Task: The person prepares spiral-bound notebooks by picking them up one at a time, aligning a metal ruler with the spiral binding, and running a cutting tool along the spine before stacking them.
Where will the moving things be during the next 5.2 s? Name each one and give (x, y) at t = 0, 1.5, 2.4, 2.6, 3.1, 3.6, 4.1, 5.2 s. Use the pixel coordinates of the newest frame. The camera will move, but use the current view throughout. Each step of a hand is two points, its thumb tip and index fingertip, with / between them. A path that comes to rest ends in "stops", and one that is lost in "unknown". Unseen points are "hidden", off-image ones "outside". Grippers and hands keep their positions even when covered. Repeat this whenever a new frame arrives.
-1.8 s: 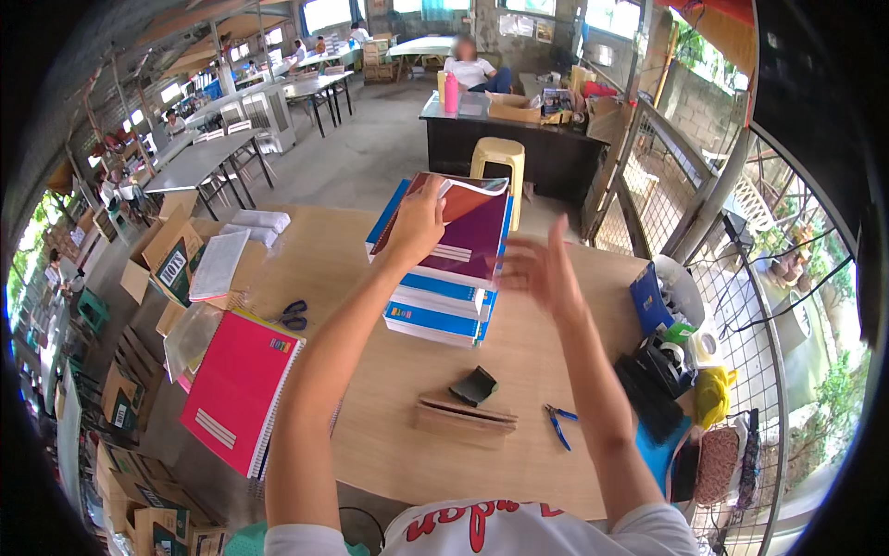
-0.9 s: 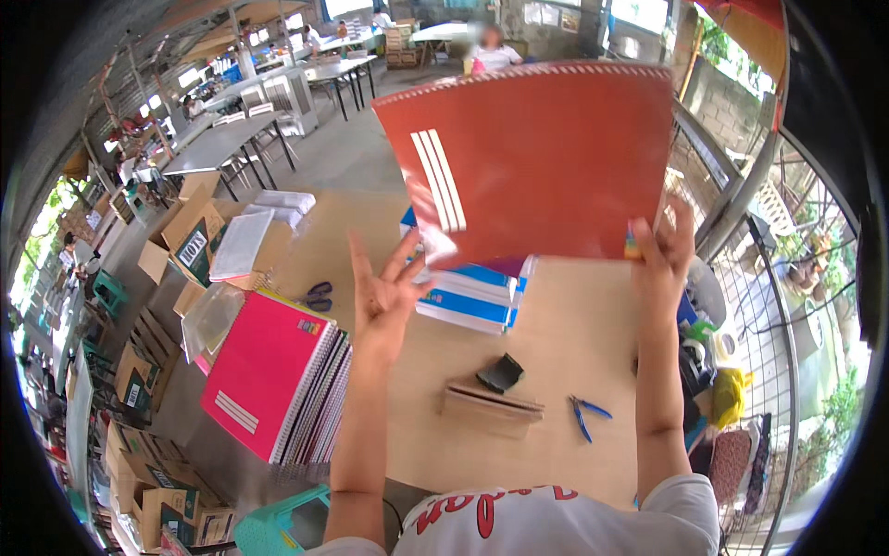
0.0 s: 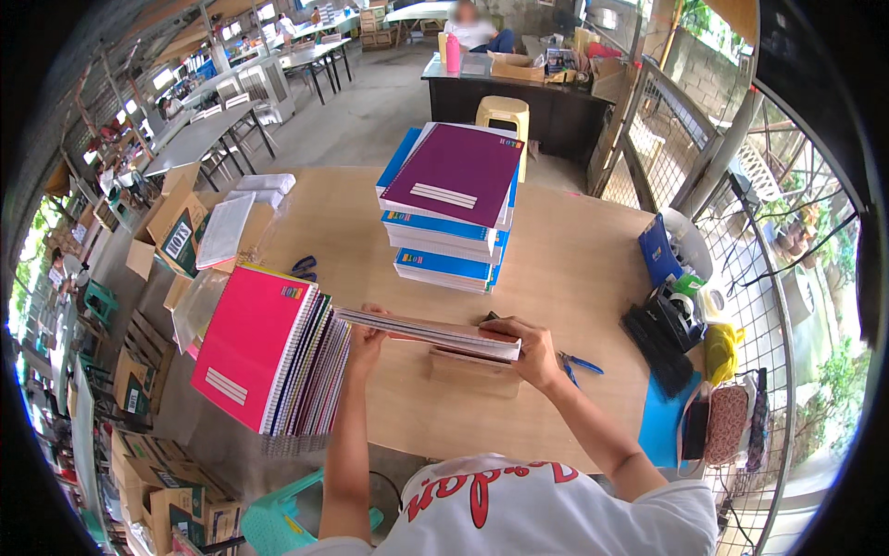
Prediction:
red-brown notebook: (428, 334) (477, 353) (480, 369) (478, 371) (477, 357) (473, 356) stops
dark curved rubber pad: (492, 320) (492, 320) (492, 320) (492, 320) (492, 320) (492, 320) (492, 320) (561, 356)
black spiral coil: hidden hidden (634, 374) (614, 383) (630, 368) (565, 375) (569, 384) (579, 394)
left hand: (391, 325)/(383, 313) (555, 367)/(551, 353) (525, 398)/(542, 392) (523, 404)/(540, 399) (537, 383)/(544, 376) (540, 377)/(543, 370) (552, 391)/(551, 381) (531, 393)/(532, 358)
right hand: (499, 346)/(486, 325) (637, 337)/(641, 337) (567, 393)/(561, 385) (561, 402)/(555, 396) (565, 387)/(563, 377) (562, 380)/(562, 368) (557, 343)/(556, 333) (557, 378)/(552, 355)

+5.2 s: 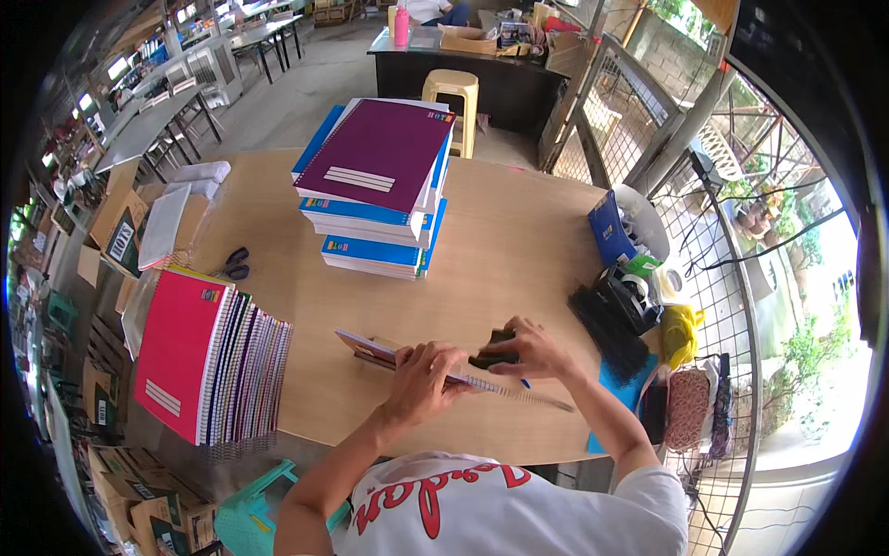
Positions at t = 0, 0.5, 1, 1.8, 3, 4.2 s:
red-brown notebook: (394, 357) (425, 368) (412, 368) (426, 367) (426, 363) (401, 361)
blue-handled pliers: (525, 382) (525, 382) (525, 382) (525, 382) (525, 382) (363, 315)
dark curved rubber pad: (496, 350) (484, 356) (457, 357) (432, 332) (412, 329) (412, 329)
black spiral coil: (517, 393) (520, 397) (494, 391) (458, 365) (439, 352) (473, 361)
left hand: (465, 392)/(461, 356) (432, 374)/(418, 345) (424, 368)/(406, 350) (393, 353)/(363, 332) (366, 344)/(353, 322) (363, 326)/(370, 314)
right hand: (494, 374)/(488, 348) (507, 361)/(475, 355) (463, 369)/(445, 351) (429, 355)/(417, 340) (438, 343)/(431, 304) (368, 327)/(370, 306)

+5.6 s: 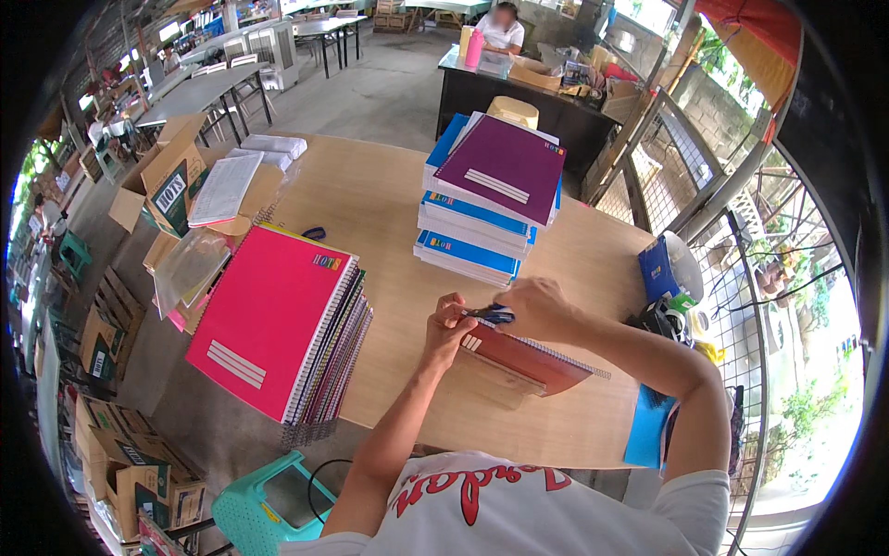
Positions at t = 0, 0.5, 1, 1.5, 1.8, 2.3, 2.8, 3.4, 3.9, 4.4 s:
red-brown notebook: (525, 361) (568, 336) (270, 312) (279, 324) (268, 307) stops
purple notebook: (503, 168) (503, 168) (503, 168) (503, 168) (503, 168) (532, 166) (549, 168) (527, 156) (526, 156) (536, 159)
blue-handled pliers: (489, 314) (635, 269) (616, 345) (581, 380) (601, 378) stops
black spiral coil: (539, 347) (614, 318) (325, 330) (324, 336) (388, 289) stops
left hand: (476, 321)/(473, 313) (559, 243)/(563, 240) (340, 206)/(331, 202) (343, 247)/(336, 244) (399, 170)/(381, 163) (482, 161)/(465, 160) (537, 200)/(531, 157) (519, 213)/(542, 214) stops
right hand: (507, 330)/(501, 312) (619, 279)/(633, 251) (604, 355)/(616, 337) (574, 390)/(588, 369) (526, 392)/(529, 356) (546, 360)/(557, 320) (555, 355)/(564, 321) (545, 371)/(546, 342) stops

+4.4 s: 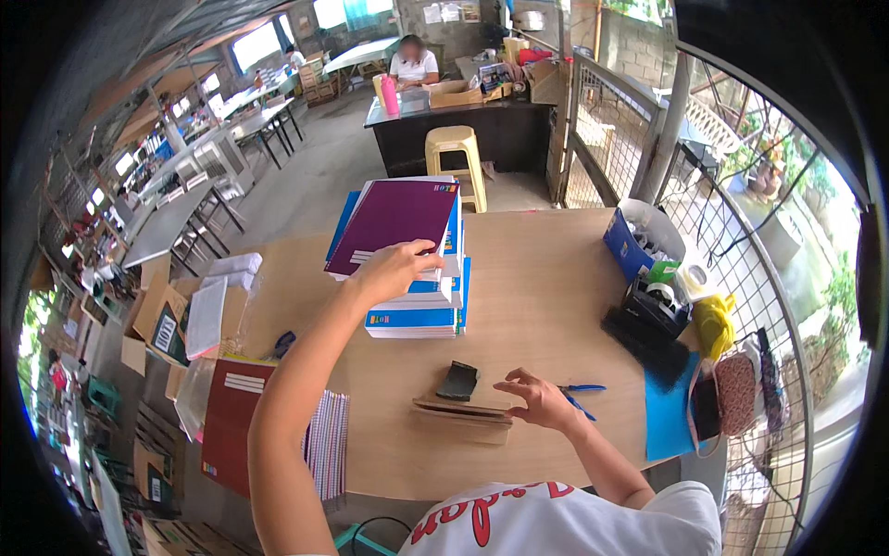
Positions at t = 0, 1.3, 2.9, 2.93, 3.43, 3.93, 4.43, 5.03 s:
purple notebook: (394, 224) (398, 192) (752, 347) (755, 348) (641, 294) (439, 390) (414, 408) (478, 406)
orange cover sheet: hidden (407, 277) (563, 348) (559, 346) (370, 228) (379, 238) stops
left hand: (420, 274)/(438, 263) (392, 269)/(379, 250) (551, 321)/(553, 287) (548, 316)/(552, 284) (347, 255)/(328, 237) (395, 397)/(380, 361) (391, 408)/(384, 398) (432, 433)/(413, 400)
right hand: (509, 413)/(497, 386) (418, 159)/(412, 143) (731, 399)/(734, 380) (732, 398)/(736, 379) (679, 327)/(682, 303) (523, 382)/(514, 374) (488, 400)/(467, 396) (520, 414)/(522, 401)

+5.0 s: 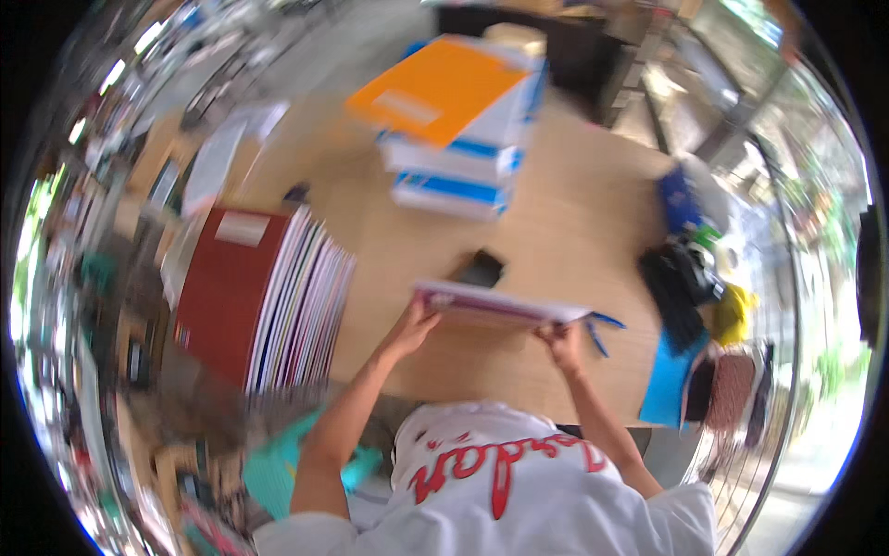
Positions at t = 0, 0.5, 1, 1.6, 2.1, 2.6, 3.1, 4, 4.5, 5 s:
purple notebook: (500, 304) (492, 301) (513, 294) (480, 302) (481, 314) (481, 318) (477, 311) (470, 311) (453, 311) (456, 312)
dark curved rubber pad: (481, 270) (481, 270) (481, 270) (481, 270) (481, 270) (481, 270) (481, 270) (481, 270) (510, 258) (586, 308)
black spiral coil: hidden hidden hidden hidden (644, 309) (634, 326) (640, 328) (612, 334) (579, 328) (586, 356)
left hand: (438, 324)/(425, 282) (438, 299)/(438, 279) (495, 328)/(463, 281) (548, 309)/(556, 300) (545, 337)/(558, 327) (549, 345)/(557, 338) (556, 328)/(557, 323) (585, 344)/(584, 331) (540, 329)/(531, 316) (527, 344)/(521, 331)
right hand: (535, 327)/(540, 312) (593, 304)/(582, 283) (639, 295)/(650, 287) (644, 285)/(642, 261) (587, 323)/(579, 314) (575, 356)/(576, 346) (576, 338)/(577, 323) (575, 269)/(570, 228) (511, 286)/(499, 259) (588, 336)/(563, 325)

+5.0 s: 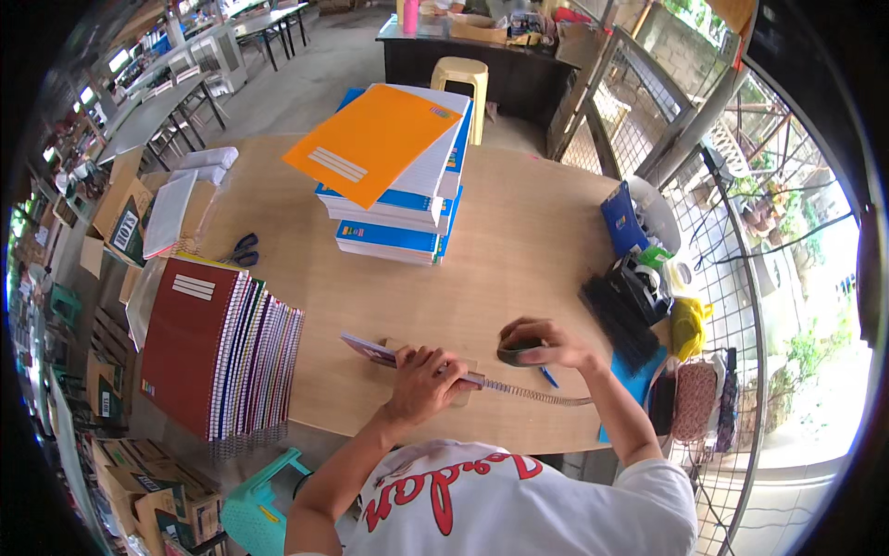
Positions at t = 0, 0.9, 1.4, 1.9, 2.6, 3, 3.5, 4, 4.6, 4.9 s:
purple notebook: (397, 359) (428, 369) (416, 365) (436, 368) (429, 365) (428, 363) (433, 363) (435, 362) (441, 358) (425, 363)
blue-handled pliers: (547, 374) (547, 374) (547, 374) (547, 374) (547, 374) (547, 374) (534, 312) (334, 302) (362, 327) (419, 351)
dark curved rubber pad: (521, 350) (463, 360) (437, 333) (416, 327) (356, 339) (387, 330) stops
black spiral coil: (528, 393) (498, 380) (484, 382) (464, 365) (445, 363) (441, 359) (446, 356) (448, 350) (454, 347) (410, 334)
left hand: (469, 385)/(462, 374) (423, 363)/(410, 351) (406, 354)/(374, 337) (408, 359)/(375, 335) (364, 349)/(349, 333) (374, 350)/(358, 333) (375, 340)/(368, 327) (379, 333)/(374, 324) (381, 331)/(374, 327) (388, 329)/(381, 319)
right hand: (526, 376)/(503, 365) (492, 351)/(470, 350) (452, 350)/(444, 337) (426, 342)/(421, 328) (395, 343)/(386, 331) (424, 337)/(416, 308) (530, 318)/(538, 296) (375, 307)/(357, 306) (402, 327)/(389, 299) (440, 364)/(435, 326)

